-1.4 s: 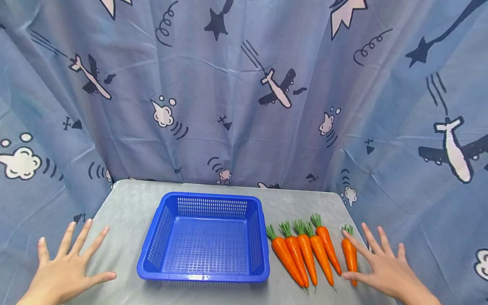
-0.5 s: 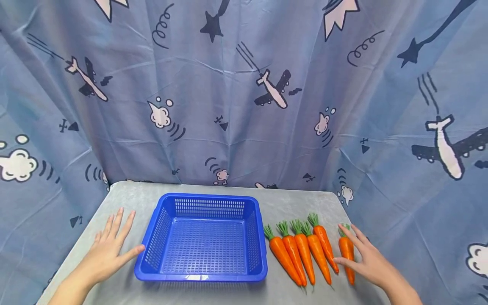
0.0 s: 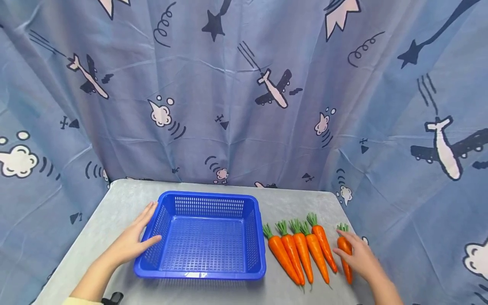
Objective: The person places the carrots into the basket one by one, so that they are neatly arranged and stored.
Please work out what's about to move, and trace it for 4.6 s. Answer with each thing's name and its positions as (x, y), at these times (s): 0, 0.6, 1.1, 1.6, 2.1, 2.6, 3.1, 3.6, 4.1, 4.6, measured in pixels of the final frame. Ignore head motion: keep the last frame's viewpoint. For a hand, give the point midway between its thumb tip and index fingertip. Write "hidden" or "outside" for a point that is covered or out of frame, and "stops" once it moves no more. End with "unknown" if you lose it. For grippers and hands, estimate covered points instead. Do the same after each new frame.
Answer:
orange carrot with green top: (345, 255) (347, 255) (348, 254) (337, 239) (317, 222) (297, 218) (273, 216) (253, 215) (234, 215) (222, 216)
right hand: (341, 239) (346, 242) (351, 241) (342, 224) (323, 211) (306, 202) (282, 201) (262, 199) (243, 199) (230, 201)

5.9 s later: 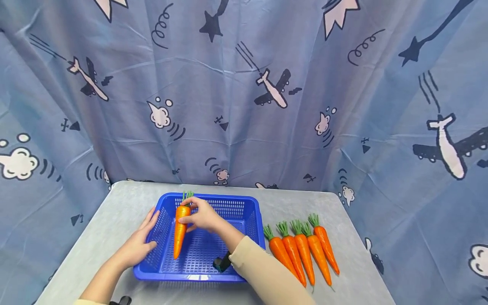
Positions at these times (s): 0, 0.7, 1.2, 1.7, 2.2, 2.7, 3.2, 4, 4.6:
orange carrot with green top: (181, 227) (172, 237) (168, 244) stops
right hand: (188, 213) (179, 223) (178, 232) (182, 228) (188, 216) (206, 212) (222, 211) (253, 209) (276, 210)

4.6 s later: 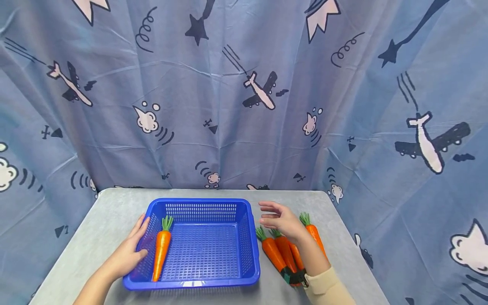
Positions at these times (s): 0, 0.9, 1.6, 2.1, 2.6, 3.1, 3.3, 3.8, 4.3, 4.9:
orange carrot with green top: (316, 239) (316, 239) (316, 239) (316, 242) (318, 242) (315, 233) (307, 226) (289, 222) (275, 218) (256, 212)
right hand: (268, 211) (301, 216) (323, 224) (320, 230) (324, 229) (323, 220) (316, 214) (298, 208) (282, 205) (262, 199)

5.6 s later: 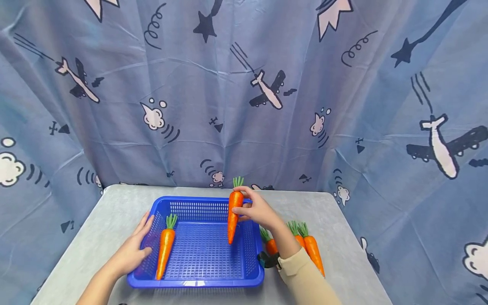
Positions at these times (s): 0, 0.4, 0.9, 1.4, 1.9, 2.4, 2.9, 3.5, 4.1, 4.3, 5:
orange carrot with green top: (234, 213) (219, 215) (201, 221) (183, 235) (179, 245) (179, 249) stops
right hand: (241, 200) (226, 202) (208, 208) (190, 221) (186, 233) (186, 239) (189, 229) (206, 210) (235, 204) (244, 203) (278, 211)

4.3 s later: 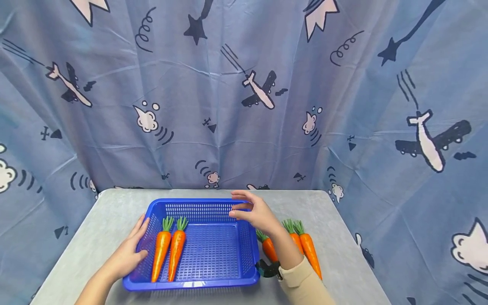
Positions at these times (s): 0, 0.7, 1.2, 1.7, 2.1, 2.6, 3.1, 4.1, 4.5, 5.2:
orange carrot with green top: (310, 253) (310, 253) (310, 253) (310, 253) (310, 253) (309, 253) (311, 252) (290, 223) (276, 216) (244, 209)
right hand: (238, 202) (272, 210) (296, 217) (310, 222) (312, 232) (309, 238) (314, 237) (298, 207) (283, 201) (252, 194)

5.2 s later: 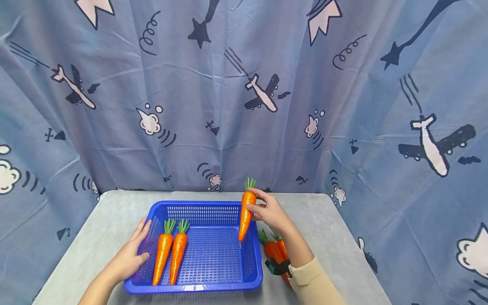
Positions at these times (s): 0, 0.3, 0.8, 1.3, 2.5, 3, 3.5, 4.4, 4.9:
orange carrot with green top: (246, 212) (230, 213) (207, 221) (193, 234) (191, 254) stops
right hand: (255, 197) (239, 198) (215, 207) (201, 220) (197, 242) (202, 232) (208, 226) (237, 213) (256, 212)

